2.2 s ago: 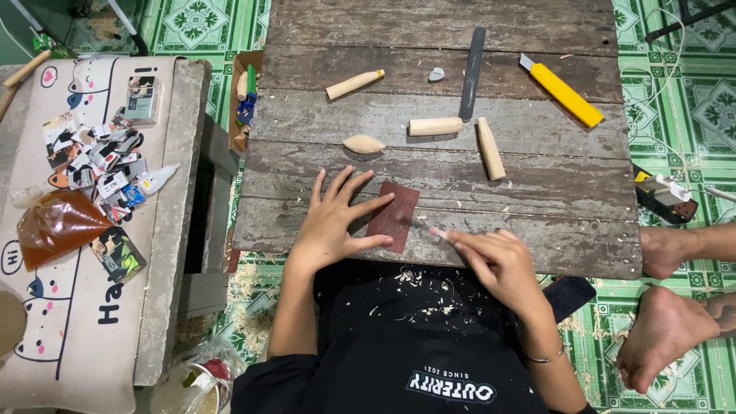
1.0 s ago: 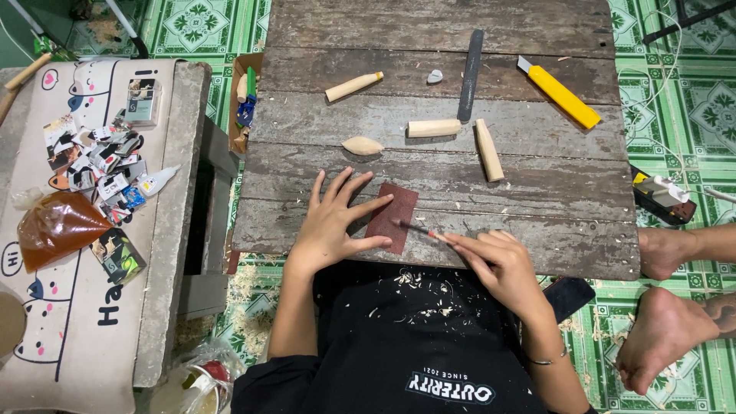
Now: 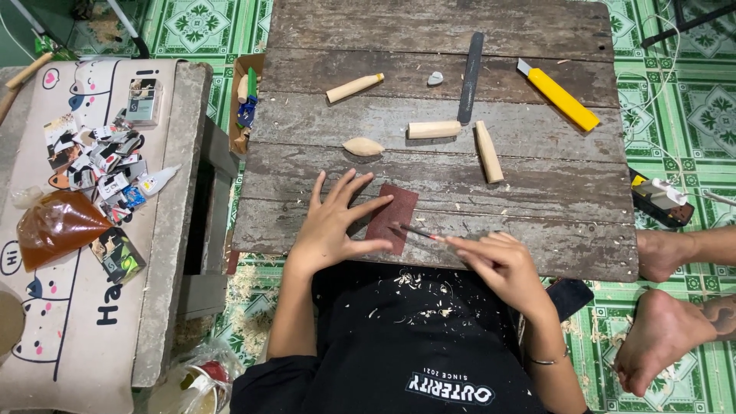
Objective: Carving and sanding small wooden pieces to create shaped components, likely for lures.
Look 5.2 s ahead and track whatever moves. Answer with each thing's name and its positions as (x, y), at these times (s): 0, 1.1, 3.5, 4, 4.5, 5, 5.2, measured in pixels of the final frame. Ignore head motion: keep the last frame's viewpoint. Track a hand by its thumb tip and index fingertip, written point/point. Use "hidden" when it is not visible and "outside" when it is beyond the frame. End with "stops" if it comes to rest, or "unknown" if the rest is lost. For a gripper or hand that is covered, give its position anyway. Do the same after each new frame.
reddish-brown sandpaper piece: (393, 219) (371, 188) (333, 183) stops
thin black-tipped pencil-like tool: (440, 239) (475, 221) (462, 184) (445, 192) stops
left hand: (393, 252)/(390, 201) (368, 210)/(353, 165) (399, 395)/(415, 401) (451, 409)/(452, 412) (456, 404)/(450, 408) (485, 409)/(473, 401) (488, 413)/(485, 406)
right hand: (461, 252)/(451, 241) (497, 232)/(487, 226) (455, 234)/(458, 202) (456, 233)/(454, 209) stops

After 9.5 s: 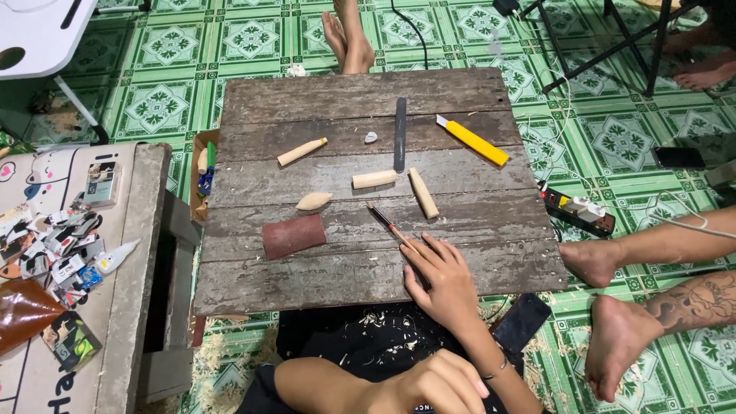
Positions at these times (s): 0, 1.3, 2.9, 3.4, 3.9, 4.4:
yellow utility knife: (473, 139) (473, 139) (404, 185) (417, 182) (431, 170) (431, 161)
short thick wooden dowel: (375, 179) (375, 179) (375, 179) (388, 191) (397, 192) (400, 178)
right hand: (409, 268)/(405, 246) (403, 271)/(399, 243) (397, 192)/(394, 169) (402, 192)/(400, 169) (408, 186)/(399, 167) (409, 179)/(405, 161)

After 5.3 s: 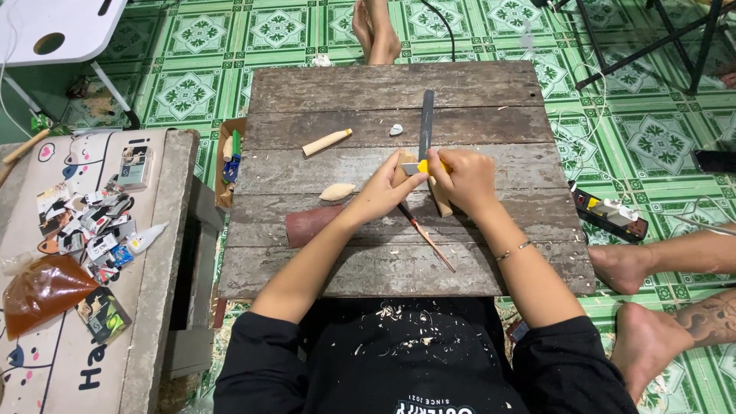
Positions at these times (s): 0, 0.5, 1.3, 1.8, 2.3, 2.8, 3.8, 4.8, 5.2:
right hand: (429, 152)/(448, 175) (430, 153)/(449, 175) (440, 143)/(449, 169) (427, 154)/(442, 176) (434, 152)/(444, 174) (436, 151)/(443, 172) (449, 140)/(456, 172) (436, 148)/(445, 174) (433, 148)/(439, 172)

